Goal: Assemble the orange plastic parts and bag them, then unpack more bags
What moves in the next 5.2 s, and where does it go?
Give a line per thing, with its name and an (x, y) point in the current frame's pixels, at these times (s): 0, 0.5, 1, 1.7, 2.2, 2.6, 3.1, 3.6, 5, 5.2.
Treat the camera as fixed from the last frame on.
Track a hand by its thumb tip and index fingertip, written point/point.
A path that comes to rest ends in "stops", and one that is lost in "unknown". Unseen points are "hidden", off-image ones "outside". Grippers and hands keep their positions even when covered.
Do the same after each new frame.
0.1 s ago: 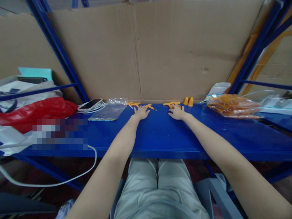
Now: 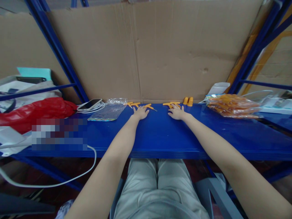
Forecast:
orange T-handle corkscrew: (149, 106) (150, 107) (152, 108) (152, 108) (152, 108) (154, 110) stops
left hand: (149, 110)/(148, 107) (148, 109)/(148, 107) (151, 109)/(153, 108) (150, 111)/(150, 110) (149, 111)/(150, 110) (151, 111)/(151, 113) stops
right hand: (167, 112)/(167, 110) (165, 112)/(164, 106) (162, 112)/(162, 105) (162, 112)/(162, 106) (164, 109)/(165, 104) (172, 106)/(174, 102) (183, 107)/(185, 105) (184, 106)/(186, 105) (188, 107)/(188, 103) (188, 108)/(187, 104)

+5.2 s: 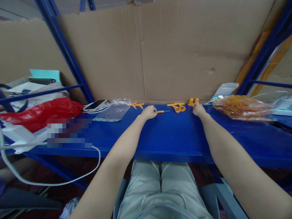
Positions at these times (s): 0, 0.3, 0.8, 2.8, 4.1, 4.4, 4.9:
orange plastic sleeve cap: (192, 105) (195, 106) (192, 106) hidden (172, 109) (171, 107) (170, 107)
left hand: (157, 112)/(156, 113) (156, 112)/(156, 113) (156, 111)/(157, 104) (157, 112)/(157, 108) (157, 113)/(157, 110) (157, 112)/(157, 109) (157, 111)/(157, 107)

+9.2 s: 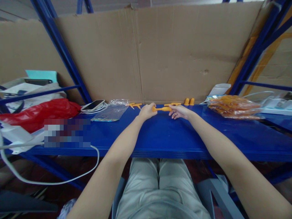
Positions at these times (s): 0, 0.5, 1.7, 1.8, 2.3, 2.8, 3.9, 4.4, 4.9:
orange T-handle corkscrew: (157, 109) (158, 109) (163, 106) stops
orange T-handle corkscrew: (138, 106) (138, 106) (138, 106) (138, 106) (138, 106) (138, 105) (146, 110) stops
left hand: (155, 112)/(155, 107) (155, 112)/(155, 107) (154, 114)/(155, 107) (154, 114)/(155, 107) (154, 114)/(156, 107) (146, 110)/(144, 108) (144, 113)/(147, 109) (144, 112)/(147, 110) (144, 111)/(145, 109)
right hand: (168, 105)/(168, 110) (168, 105)/(168, 111) (168, 111)/(166, 105) (168, 111)/(166, 106) (165, 113)/(162, 107) stops

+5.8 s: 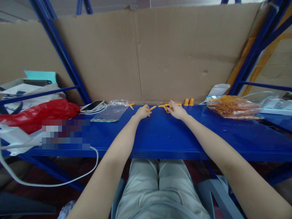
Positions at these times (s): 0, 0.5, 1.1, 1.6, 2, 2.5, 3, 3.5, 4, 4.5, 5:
orange plastic sleeve cap: (191, 102) (191, 102) (191, 102) (191, 102) (188, 101) (188, 104) (188, 107) (187, 110) (183, 110) (182, 111) (176, 111)
right hand: (168, 108)/(168, 103) (179, 109)/(178, 106) (187, 107)/(185, 106) (191, 106)/(191, 100) (189, 104)/(189, 98) (190, 106)/(190, 105) (189, 109)/(188, 105) (183, 113)/(184, 104) (178, 113)/(180, 105) (179, 116)/(179, 114) (173, 116)/(173, 114)

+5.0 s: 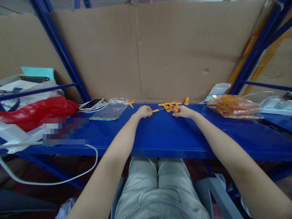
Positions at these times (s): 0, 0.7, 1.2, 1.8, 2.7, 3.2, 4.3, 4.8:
orange plastic sleeve cap: (177, 110) (171, 112) (171, 110) (170, 112) (174, 111) (183, 111) (176, 111) (181, 110)
right hand: (173, 115)/(173, 113) (168, 115)/(166, 112) (171, 113)/(164, 106) (171, 113)/(166, 112) (173, 115)/(171, 111) (181, 114)/(182, 112) (176, 114)/(175, 110) (182, 113)/(184, 113)

